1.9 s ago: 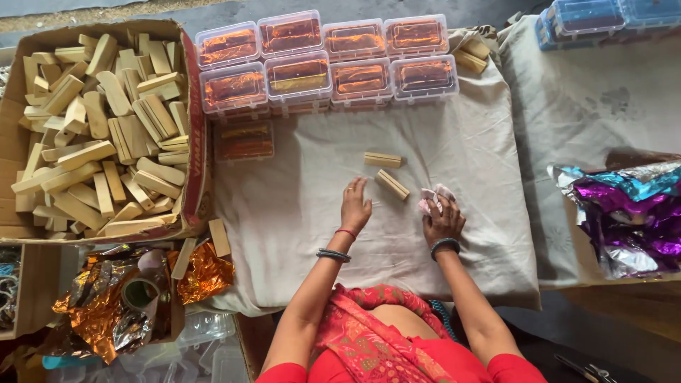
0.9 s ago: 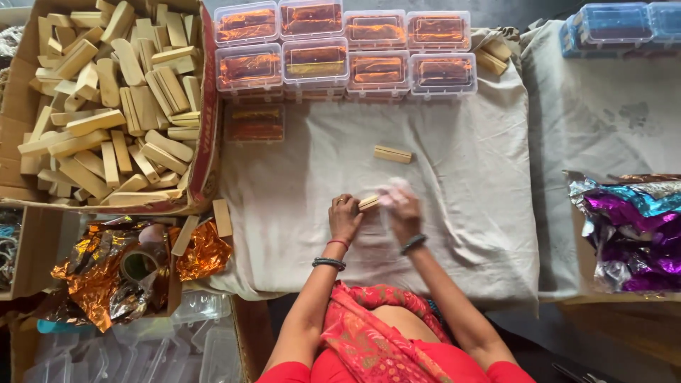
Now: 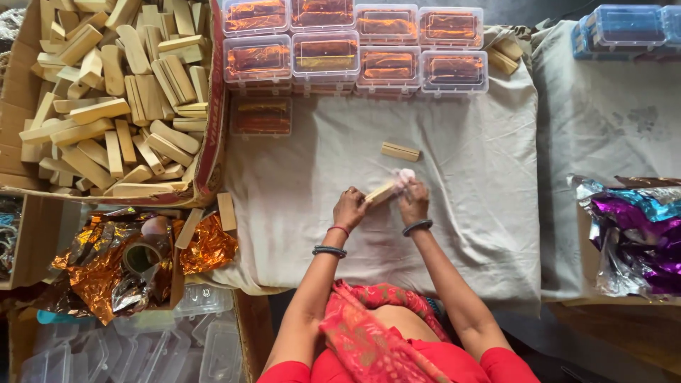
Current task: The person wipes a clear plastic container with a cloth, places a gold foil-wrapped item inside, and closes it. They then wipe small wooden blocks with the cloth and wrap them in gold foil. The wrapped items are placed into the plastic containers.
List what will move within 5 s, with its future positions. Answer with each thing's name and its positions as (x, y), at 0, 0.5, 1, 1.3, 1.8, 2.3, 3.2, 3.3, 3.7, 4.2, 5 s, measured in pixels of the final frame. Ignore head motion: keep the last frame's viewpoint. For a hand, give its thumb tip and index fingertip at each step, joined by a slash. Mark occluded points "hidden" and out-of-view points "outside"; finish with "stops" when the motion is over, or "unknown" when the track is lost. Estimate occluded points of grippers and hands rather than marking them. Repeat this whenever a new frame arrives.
pale pink wiping cloth: (403, 180) (393, 181) (398, 180) (374, 187) (376, 183) (398, 178) (369, 195) (377, 189) (387, 187) (396, 181) (372, 189)
left hand: (370, 201)/(366, 200) (384, 204)/(365, 194) (370, 200)/(368, 190) (369, 198)/(365, 189) (364, 196)/(364, 189) (381, 207)/(367, 189) (365, 206)/(360, 188) (372, 209)/(361, 189) (367, 204)/(365, 190) (367, 204)/(365, 190) (362, 193)/(366, 203)
right hand: (400, 190)/(400, 179) (393, 193)/(392, 182) (402, 189)/(406, 176) (376, 202)/(372, 188) (373, 203)/(367, 192) (397, 186)/(396, 178) (369, 211)/(362, 201) (378, 205)/(371, 194) (381, 198)/(382, 186) (394, 193)/(387, 182) (375, 208)/(362, 197)

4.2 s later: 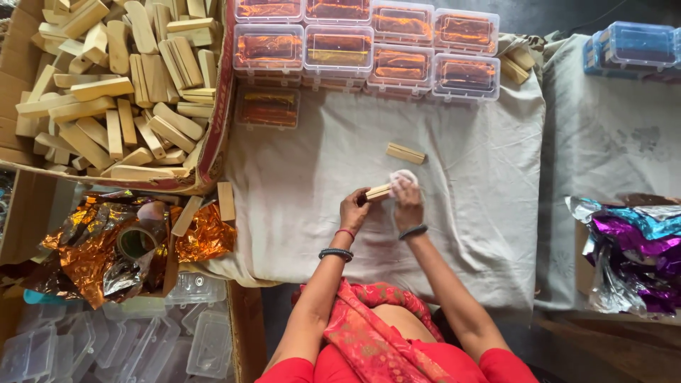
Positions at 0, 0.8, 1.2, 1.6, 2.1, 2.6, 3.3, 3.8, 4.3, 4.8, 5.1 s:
small wooden block: (379, 191) (384, 185) (372, 188) (380, 184) (376, 184) (371, 183) (364, 171) (374, 179) (384, 180) (395, 180) (401, 180)
pale pink wiping cloth: (402, 181) (377, 186) (388, 178) (371, 190) (374, 189) (369, 198) (389, 176) (375, 189) (370, 181) (384, 165) (406, 191)
left hand: (371, 202)/(369, 188) (365, 190)/(369, 201) (373, 190)/(371, 195) (357, 188)/(369, 194) (358, 188)/(367, 200) (355, 193)/(364, 204) (366, 167)/(368, 165) (358, 171)/(382, 169) (360, 172)/(374, 173) (374, 177)/(387, 182) (387, 182)/(402, 181)
right hand: (399, 193)/(393, 181) (379, 206)/(367, 194) (383, 190)/(380, 174) (374, 210)/(366, 199) (377, 206)/(368, 195) (380, 218)/(369, 203) (386, 192)/(387, 167) (374, 209)/(372, 194) (374, 195)/(375, 181) (381, 181)/(386, 160) (386, 198)/(405, 183)

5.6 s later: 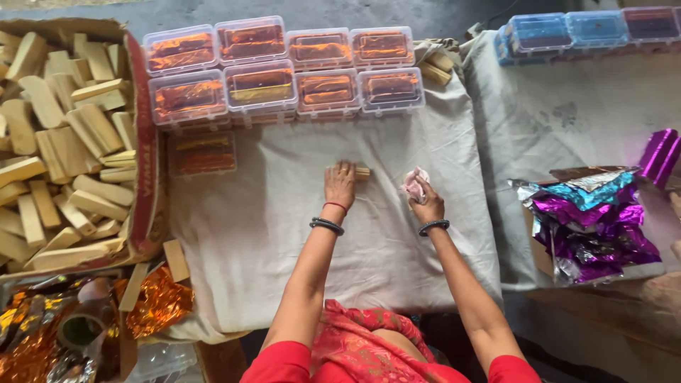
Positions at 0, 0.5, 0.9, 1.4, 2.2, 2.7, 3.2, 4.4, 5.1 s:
small wooden block: (380, 194) (415, 183) (409, 195) stops
small wooden block: (353, 172) (344, 192) (348, 192) (341, 191) (329, 189) (316, 198) (320, 193) (320, 196) (331, 219)
pale pink wiping cloth: (415, 184) (426, 184) (348, 204) (333, 192) (327, 212) (326, 225) (330, 207) (324, 218) (333, 193)
left hand: (351, 182)/(355, 159) (340, 207)/(342, 195) (331, 194)/(350, 195) (319, 193)/(339, 204) (316, 200)/(337, 197) (306, 193)/(326, 191) (313, 190)/(330, 190) (311, 192)/(326, 196) (323, 200)/(336, 199)
right hand: (410, 199)/(417, 174) (421, 194)/(430, 178) (346, 221)/(349, 203) (336, 204)/(337, 190) (330, 224)/(325, 209) (327, 244)/(321, 227) (328, 225)/(325, 207) (329, 233)/(323, 223) (331, 202)/(329, 185)

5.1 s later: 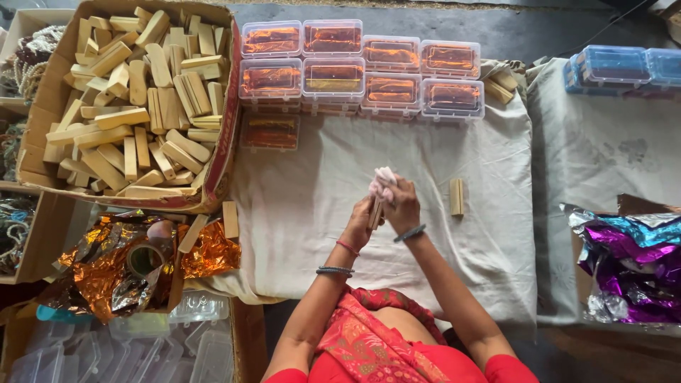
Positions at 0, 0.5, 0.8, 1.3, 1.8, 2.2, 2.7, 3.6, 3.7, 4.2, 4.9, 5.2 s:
small wooden block: (376, 211) (373, 206) (368, 193) (391, 202) (382, 192) (381, 209) (375, 195) (365, 206) (364, 210) (374, 226) (381, 218) (393, 221)
pale pink wiping cloth: (383, 184) (384, 197) (378, 214) (412, 194) (383, 214) (391, 189) (375, 215) (374, 224) (374, 230) (383, 209) (433, 229) (523, 220)
left hand: (371, 193)/(382, 195) (367, 188)/(378, 187) (358, 185)/(374, 186) (379, 202)/(386, 196) (377, 201)/(377, 185) (375, 198)/(387, 199) (358, 193)/(371, 188) (355, 196)/(368, 199) (355, 198)/(368, 198) (368, 205)/(381, 203) (384, 209)/(377, 205) (399, 215)/(391, 208)
right hand: (380, 192)/(380, 177) (380, 209)/(381, 190) (371, 223)/(377, 203) (407, 192)/(410, 182) (382, 229)/(376, 215) (389, 200)/(387, 186) (376, 231)/(369, 216) (368, 237)/(367, 220) (372, 240)/(369, 228) (382, 207)/(383, 195) (427, 232)/(431, 222) (509, 220)/(522, 210)

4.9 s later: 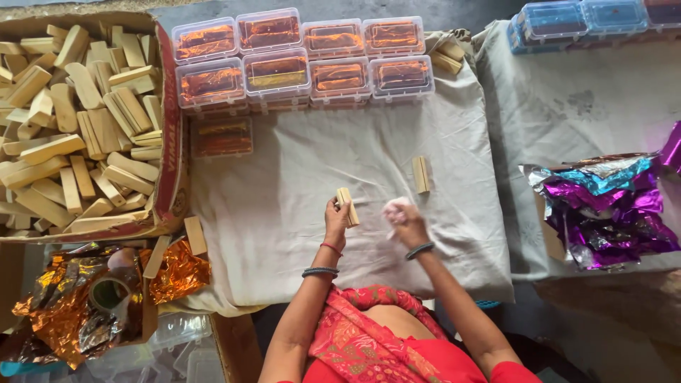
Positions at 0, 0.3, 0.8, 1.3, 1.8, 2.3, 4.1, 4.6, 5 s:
small wooden block: (347, 207) (361, 207) (367, 206) (369, 206) (368, 205) (374, 186) (355, 173) stops
pale pink wiping cloth: (397, 211) (482, 188) (490, 194) (494, 173) (486, 143) (472, 147) (434, 169) (431, 162) (432, 161)
left hand: (346, 198)/(340, 195) (362, 202)/(354, 195) (364, 202)/(359, 197) (367, 203)/(361, 197) (366, 205)/(359, 198) (374, 188)/(365, 181) outside outside outside
right hand: (391, 215)/(394, 204) (468, 189)/(480, 178) (491, 179)/(497, 181) (488, 170)/(493, 165) (480, 139)/(486, 137) (467, 148)/(474, 137) (422, 182)/(420, 164) stops

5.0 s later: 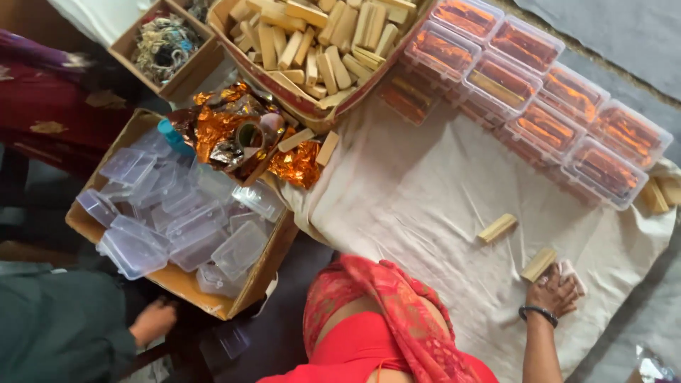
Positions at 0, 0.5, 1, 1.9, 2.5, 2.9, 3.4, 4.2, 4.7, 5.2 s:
pale pink wiping cloth: (567, 276) (573, 280) (568, 271) (503, 228) (494, 234) (496, 237) (491, 235) (487, 243) stops
piece of orange-gold foil: hidden hidden hidden (226, 118) (232, 113) (228, 97) (425, 190) (445, 227) (442, 230) (436, 230)
left hand: (170, 306)/(161, 306) (114, 342)/(113, 336) outside (221, 124)/(214, 118) (240, 126)/(239, 118) (223, 97)/(221, 98) (420, 174)/(419, 174) (443, 190)/(443, 202) (438, 215)/(446, 205) (436, 219)/(445, 216)
right hand: (543, 279)/(554, 266) (549, 279)/(560, 268) (546, 274)/(555, 260) (491, 234)/(497, 224) (457, 234)/(467, 225) (460, 237)/(468, 227) (465, 242)/(476, 231) (458, 234)/(454, 230) (469, 236)/(465, 231) (454, 233)/(475, 214)

